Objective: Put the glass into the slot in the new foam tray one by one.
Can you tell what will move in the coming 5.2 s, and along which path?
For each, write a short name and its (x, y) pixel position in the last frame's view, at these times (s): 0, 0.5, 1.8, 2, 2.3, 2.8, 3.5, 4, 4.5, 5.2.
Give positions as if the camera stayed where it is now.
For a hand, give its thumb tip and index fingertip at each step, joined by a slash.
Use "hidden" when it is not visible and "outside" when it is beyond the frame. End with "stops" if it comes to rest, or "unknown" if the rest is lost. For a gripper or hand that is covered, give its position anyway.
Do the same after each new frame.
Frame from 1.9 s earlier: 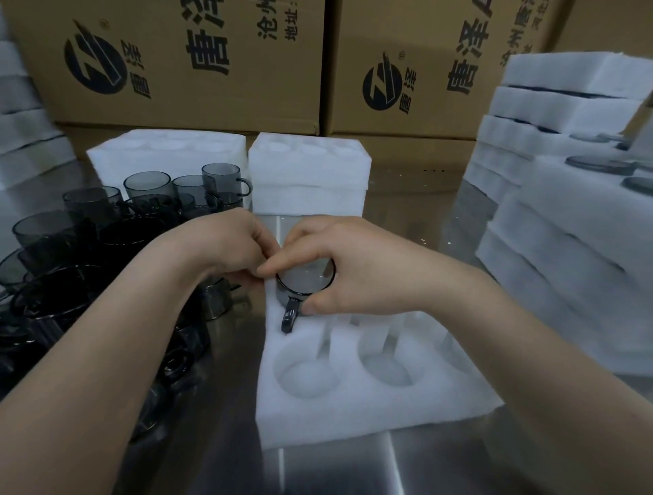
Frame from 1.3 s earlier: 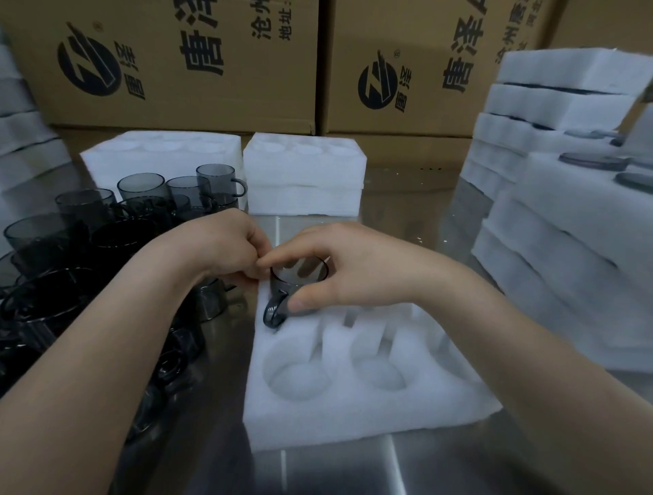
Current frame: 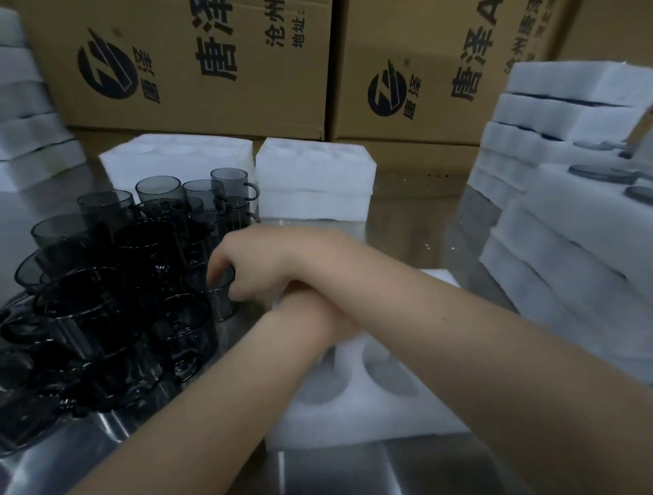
smoky glass mug: (217, 291) (322, 156) (354, 228) (343, 219) (345, 227) (334, 214) (338, 214) (336, 216) (329, 221) (338, 222)
right hand: (231, 283)/(205, 280) (329, 171)/(325, 172) (369, 200)/(361, 206) (362, 221)/(344, 198) (339, 230)/(351, 209) (370, 182)/(363, 206) (362, 206)/(370, 234) (365, 197)/(354, 222) (350, 205)/(360, 230) (368, 215)/(365, 215)

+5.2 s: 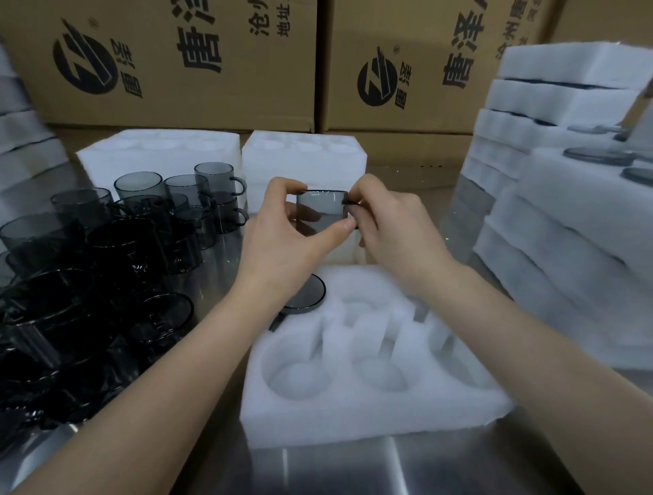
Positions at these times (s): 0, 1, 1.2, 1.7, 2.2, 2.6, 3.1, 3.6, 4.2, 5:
smoky glass mug: (322, 212) (323, 212) (334, 219) (323, 211) (341, 221) (319, 208) (338, 215) (347, 219) stops
left hand: (355, 221)/(313, 191) (342, 241)/(326, 181) (341, 252)/(335, 178) (339, 243)/(319, 181) (358, 248)/(338, 181) (335, 205)/(297, 176) (364, 223)/(332, 168) (363, 238)/(357, 172) (379, 250)/(348, 173) (385, 257)/(340, 157)
right hand: (356, 206)/(354, 206) (329, 218)/(328, 193) (319, 221)/(347, 209) (344, 211)/(326, 195) (356, 179)/(358, 209) (330, 236)/(320, 167) (329, 205)/(322, 191) (353, 176)/(332, 186) (354, 173)/(327, 204) (340, 184)/(313, 198)

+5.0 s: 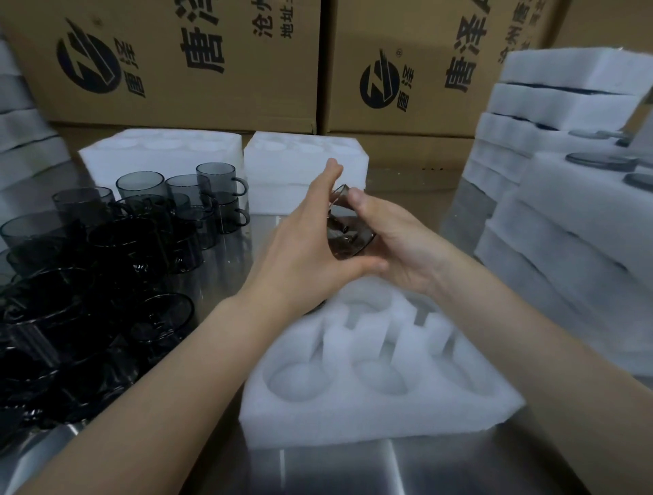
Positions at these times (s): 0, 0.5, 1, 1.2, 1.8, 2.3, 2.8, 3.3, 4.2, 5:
smoky glass mug: (349, 225) (348, 224) (351, 217) (344, 218) (346, 223) (365, 238) (368, 276) (361, 285) (365, 292) (365, 292)
smoky glass mug: (185, 193) (185, 193) (185, 193) (185, 193) (185, 193) (185, 193) (185, 193) (185, 193) (181, 193) (281, 166)
left hand: (387, 260)/(343, 159) (361, 248)/(347, 171) (378, 260)/(352, 166) (364, 243)/(333, 167) (363, 250)/(344, 178) (355, 263)/(353, 167) (331, 270)/(326, 276) (332, 272)/(326, 278) (241, 196)/(231, 181) (264, 170)/(266, 145)
right hand: (342, 186)/(315, 200) (349, 178)/(318, 207) (362, 176)/(346, 182) (346, 185)/(329, 197) (353, 186)/(332, 202) (362, 227)/(342, 214) (338, 287)/(353, 258) (333, 305)/(351, 268) (322, 264)/(357, 289) (335, 217)/(338, 218)

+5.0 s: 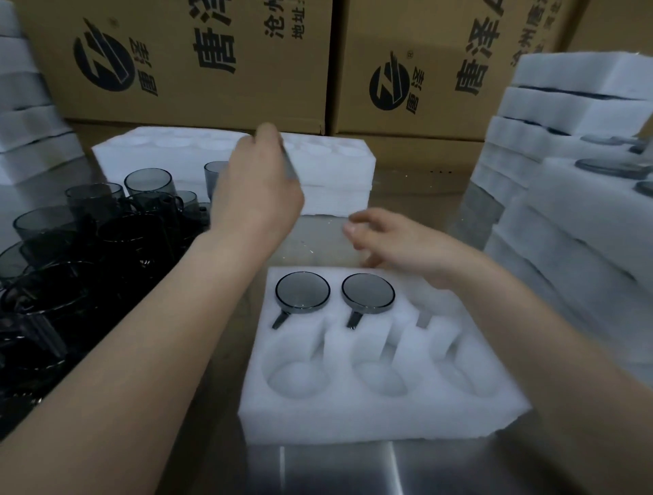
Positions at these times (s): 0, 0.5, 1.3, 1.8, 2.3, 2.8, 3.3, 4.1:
smoky glass mug: (287, 166) (348, 209) (352, 227) (347, 219) (346, 200) (350, 229) (344, 219) (332, 207)
left hand: (270, 170)/(273, 145) (368, 227)/(339, 166) (367, 263)/(371, 209) (365, 252)/(343, 205) (370, 220)/(333, 191) (357, 262)/(364, 200) (360, 243)/(356, 198) (350, 228)/(340, 188)
right hand: (339, 218)/(343, 219) (373, 187)/(349, 194) (335, 242)/(348, 215) (367, 206)/(342, 199) (375, 194)/(345, 196) (335, 231)/(363, 212) (367, 214)/(346, 197) (358, 201)/(356, 228)

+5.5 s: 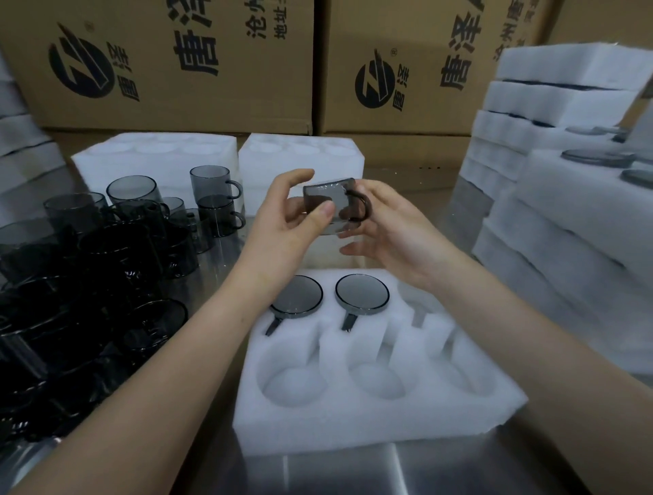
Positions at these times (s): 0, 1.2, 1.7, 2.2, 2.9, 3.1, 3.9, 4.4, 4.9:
white foam tray with six slots: (370, 356) (370, 356) (370, 356) (370, 356) (370, 356) (370, 356) (370, 356) (372, 355) (343, 321)
smoky glass mug: (361, 295) (361, 295) (361, 295) (361, 295) (361, 295) (361, 295) (361, 295) (363, 293) (338, 271)
smoky glass mug: (331, 205) (348, 211) (349, 210) (359, 225) (345, 227) (343, 225) (330, 222) (392, 234) (387, 253)
left hand: (328, 205)/(318, 175) (359, 238)/(348, 178) (355, 246)/(348, 168) (361, 259)/(383, 186) (378, 249)/(358, 203) (374, 243)/(354, 207) (322, 199)/(319, 174) (389, 307)/(365, 218) (343, 307)/(338, 249)
right hand: (353, 188)/(339, 193) (366, 176)/(334, 202) (362, 173)/(321, 197) (361, 178)/(327, 200) (343, 199)/(341, 209) (343, 198)/(328, 209) (343, 195)/(325, 200) (411, 252)/(373, 212) (419, 254)/(357, 247)

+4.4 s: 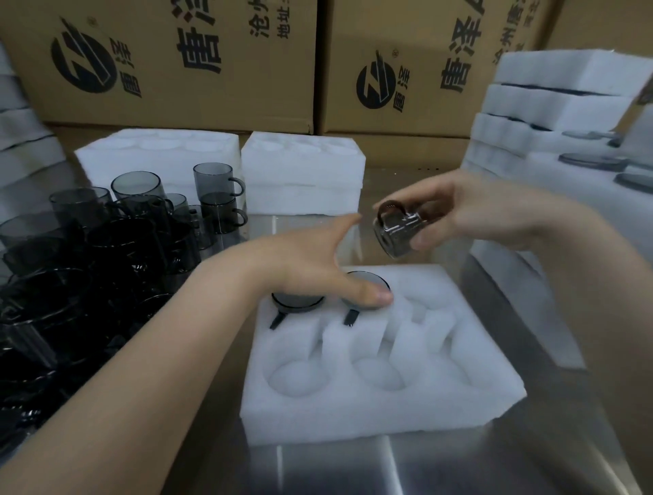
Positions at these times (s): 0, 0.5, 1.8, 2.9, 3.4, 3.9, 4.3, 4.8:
white foam tray with six slots: (373, 349) (345, 317) (345, 315) (360, 337) stops
smoky glass mug: (365, 290) (341, 268) (339, 267) (350, 284) stops
smoky glass mug: (399, 230) (394, 248) (379, 267) (410, 283) stops
smoky glass mug: (213, 182) (213, 182) (213, 182) (227, 161) (338, 218) (329, 218) (322, 212) (340, 213)
left hand: (391, 303)/(367, 217) (346, 303)/(340, 247) (351, 302)/(340, 248) (248, 170)/(209, 162) (348, 235)/(322, 227) (352, 234)/(315, 209) (351, 231)/(317, 203) (348, 235)/(344, 177)
right hand: (412, 251)/(376, 210) (420, 252)/(359, 244) (366, 282)/(354, 241) (362, 249)/(365, 266) (367, 185)/(357, 190) (344, 204)/(325, 208) (340, 201)/(328, 193) (361, 185)/(354, 205)

